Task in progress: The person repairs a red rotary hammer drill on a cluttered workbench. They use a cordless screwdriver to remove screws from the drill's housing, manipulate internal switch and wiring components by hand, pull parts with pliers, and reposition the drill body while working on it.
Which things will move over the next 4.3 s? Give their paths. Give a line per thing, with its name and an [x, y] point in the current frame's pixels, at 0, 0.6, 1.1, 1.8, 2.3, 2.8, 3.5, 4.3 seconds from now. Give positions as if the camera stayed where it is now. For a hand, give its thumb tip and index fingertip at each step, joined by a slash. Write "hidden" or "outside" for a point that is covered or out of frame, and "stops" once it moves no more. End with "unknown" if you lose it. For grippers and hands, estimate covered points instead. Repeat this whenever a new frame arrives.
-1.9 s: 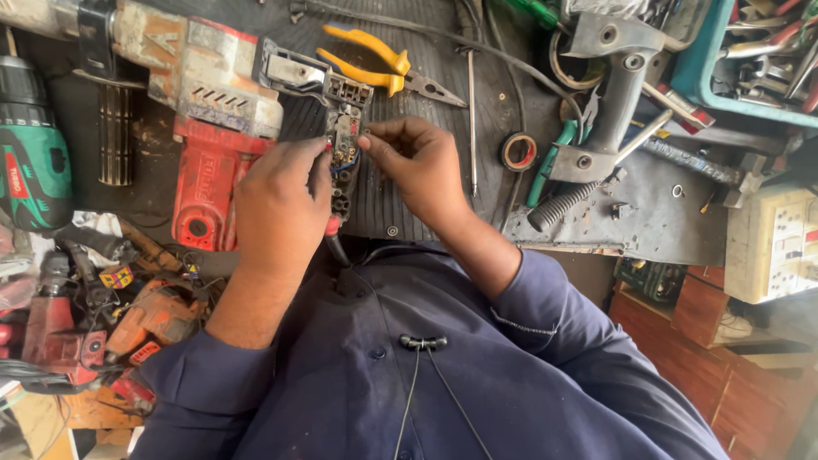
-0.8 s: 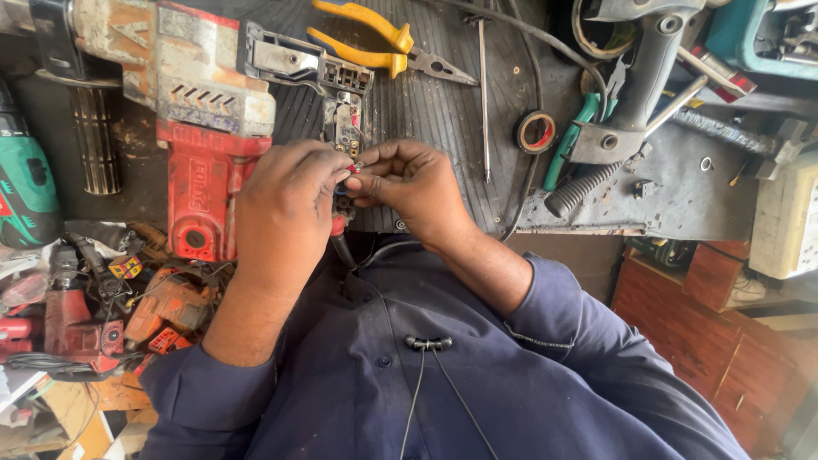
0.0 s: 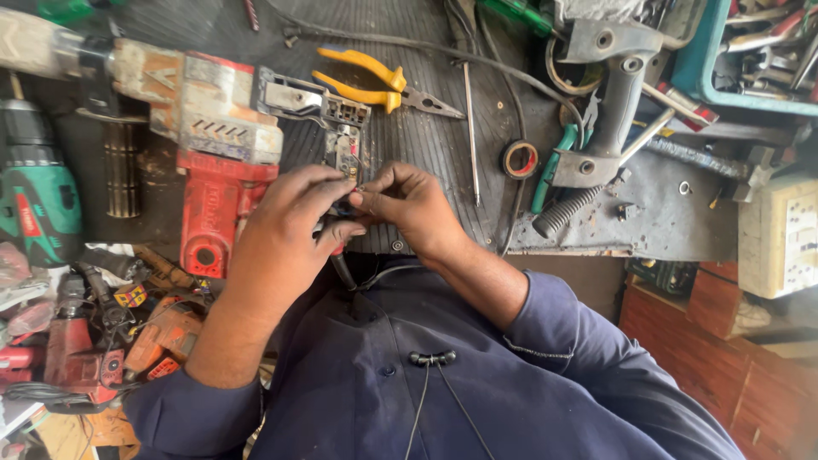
red rotary hammer drill: [224, 134] [253, 150] [246, 150] [225, 136] stops
small metal screw: hidden hidden hidden [408, 236] [435, 228] [443, 228] [432, 221] [327, 173]
left hand: [361, 227]/[346, 182] outside [340, 3]/[327, 3] [397, 239]/[405, 233] [433, 231]/[426, 222] [437, 230]/[446, 227] [428, 227]/[428, 231] [323, 181]/[314, 169]
right hand: [360, 197]/[369, 198] [350, 205]/[363, 207] [347, 198]/[356, 198] [407, 245]/[413, 222] [435, 242]/[440, 224] [441, 242]/[449, 224] [430, 236]/[437, 219] [372, 226]/[372, 201]

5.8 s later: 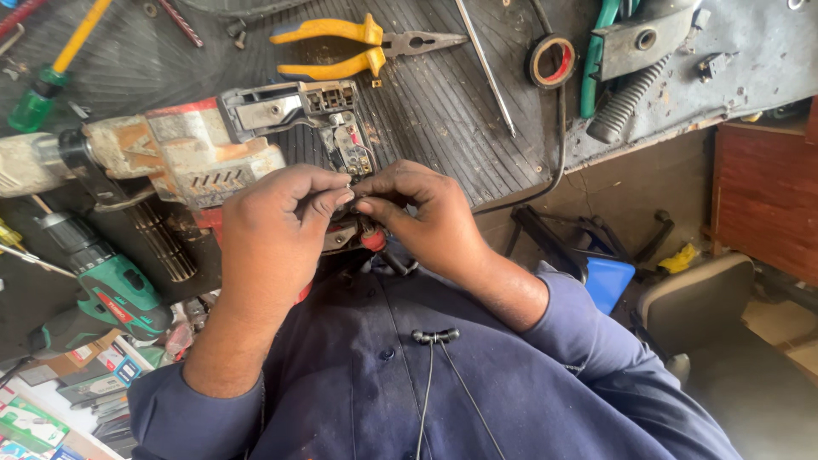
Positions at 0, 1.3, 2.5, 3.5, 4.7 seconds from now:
small metal screw: [351, 189] [372, 199] [367, 176] [367, 172] hidden
left hand: [344, 191]/[336, 178] [366, 202]/[360, 193] [356, 180]/[353, 171] [356, 178]/[350, 168] [158, 359]/[73, 276]
right hand: [361, 209]/[357, 190] [372, 215]/[375, 203] [368, 196]/[378, 187] [364, 190]/[376, 187] [361, 179]/[374, 184]

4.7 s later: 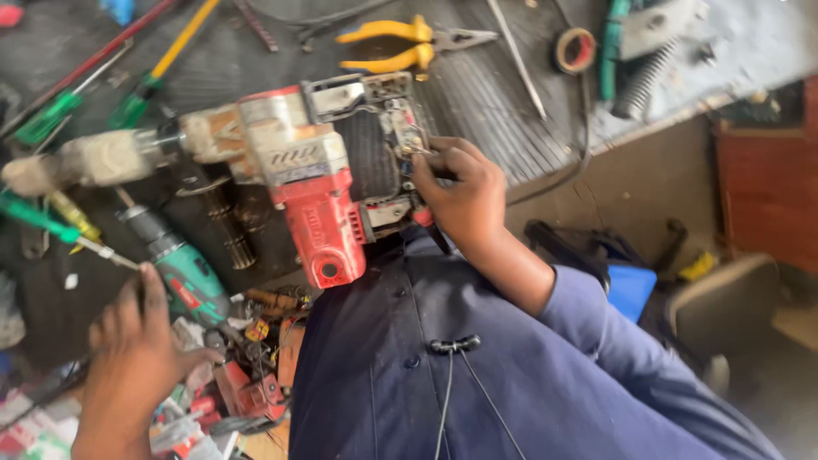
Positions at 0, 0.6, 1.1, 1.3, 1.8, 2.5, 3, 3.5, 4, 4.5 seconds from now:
green cordless screwdriver: [185, 275] [77, 383] [268, 250] [268, 251] [261, 247] [322, 231] [346, 243] [334, 195] [289, 167] [127, 361]
red rotary hammer drill: [294, 156] [295, 158] [300, 156] [304, 155] [302, 156] [298, 138] [285, 143] [292, 126] [300, 132] [296, 152]
left hand: [212, 356]/[144, 269] [146, 404]/[91, 310] [304, 281]/[279, 236] [301, 281]/[273, 236] [298, 274]/[273, 231] [337, 240]/[354, 162] [356, 247]/[356, 169] [367, 234]/[352, 156] [314, 216]/[266, 143] [183, 373]/[116, 342]
right hand: [415, 156]/[427, 162] [415, 162]/[427, 164] [416, 164]/[426, 167] [414, 164]/[426, 168] [413, 166]/[423, 169] [412, 166]/[423, 170] [414, 168]/[406, 151] [409, 175]/[409, 149] [410, 170]/[404, 144] [426, 179]/[410, 157]

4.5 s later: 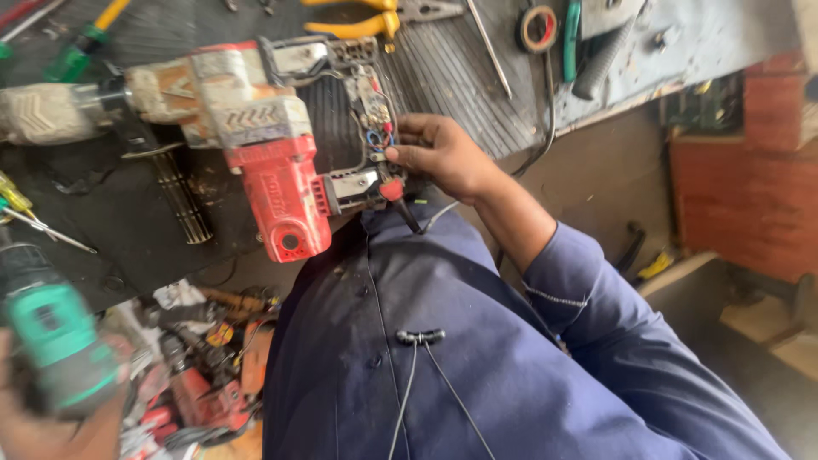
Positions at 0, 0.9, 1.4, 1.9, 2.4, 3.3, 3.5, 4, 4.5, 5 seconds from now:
green cordless screwdriver: [54, 335] [143, 242] stops
left hand: [122, 351]/[41, 316] [383, 181]/[370, 154] [382, 138]/[378, 138] [382, 129]/[374, 128] [382, 151]/[367, 125] [372, 128]/[365, 131] [365, 128]/[357, 123] [401, 148]/[387, 129] [399, 159]/[393, 135] [400, 129]/[390, 128]
right hand: [391, 151]/[376, 131] [395, 140]/[385, 133] [393, 142]/[377, 128] [392, 134]/[375, 124] [381, 134]/[373, 107] [400, 122]/[369, 86] [397, 131]/[368, 80] [400, 87]/[379, 95] [393, 97]/[372, 78] [396, 95]/[388, 60]

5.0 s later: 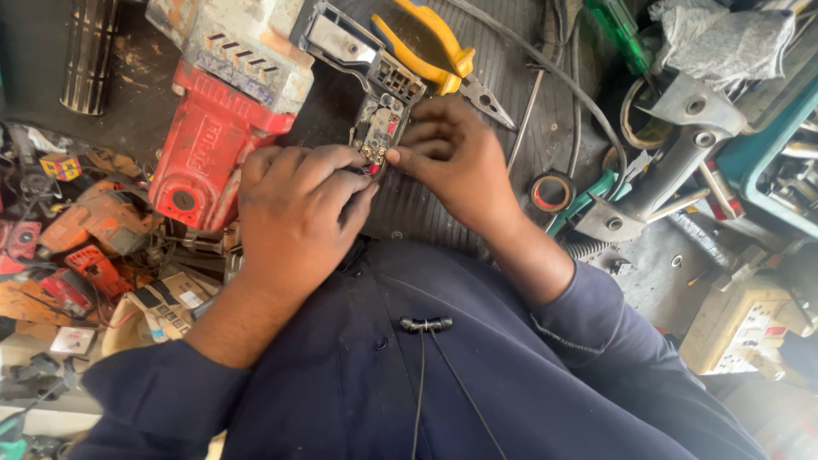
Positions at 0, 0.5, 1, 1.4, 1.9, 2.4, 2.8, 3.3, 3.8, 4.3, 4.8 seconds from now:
left hand: [369, 189]/[360, 184] [371, 181]/[347, 138] [360, 214]/[354, 185] [346, 218]/[356, 186] [346, 223]/[352, 183] [345, 225]/[355, 187] [349, 222]/[355, 185] [346, 222]/[356, 185] [367, 182]/[348, 146] [373, 175]/[356, 108] [5, 57]/outside
right hand: [392, 153]/[411, 116] [404, 158]/[407, 141] [418, 202]/[385, 182] [404, 206]/[379, 180] [399, 215]/[381, 179] [413, 183]/[392, 151] [407, 123]/[424, 108] [393, 131]/[388, 133] [399, 129]/[374, 135] [383, 142]/[368, 145] [385, 166]/[371, 143]

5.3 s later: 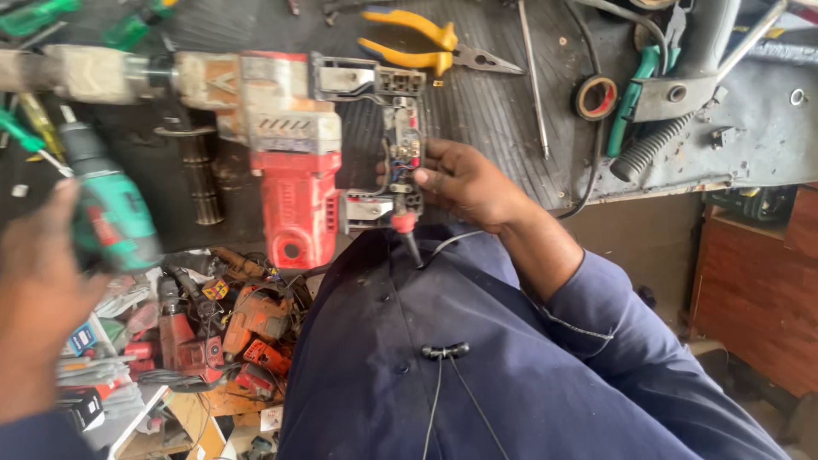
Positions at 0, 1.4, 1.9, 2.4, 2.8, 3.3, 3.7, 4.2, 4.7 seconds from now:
green cordless screwdriver: [110, 211] [192, 314] [197, 306] [208, 318] [245, 329] [275, 320] [262, 322] [221, 300] [244, 333]
left hand: [113, 281]/[65, 184] [167, 333]/[136, 237] [183, 319]/[158, 228] [191, 311]/[170, 223] [203, 304]/[183, 221] [223, 297]/[206, 218] [217, 299]/[203, 222] [210, 300]/[198, 225] [205, 302]/[196, 231]
right hand: [418, 173]/[396, 153] [399, 174]/[385, 165] [398, 174]/[385, 163] [412, 179]/[393, 147] [407, 172]/[389, 153] [401, 184]/[398, 147] [390, 179]/[388, 163] [393, 188]/[392, 156] [392, 181]/[384, 163]

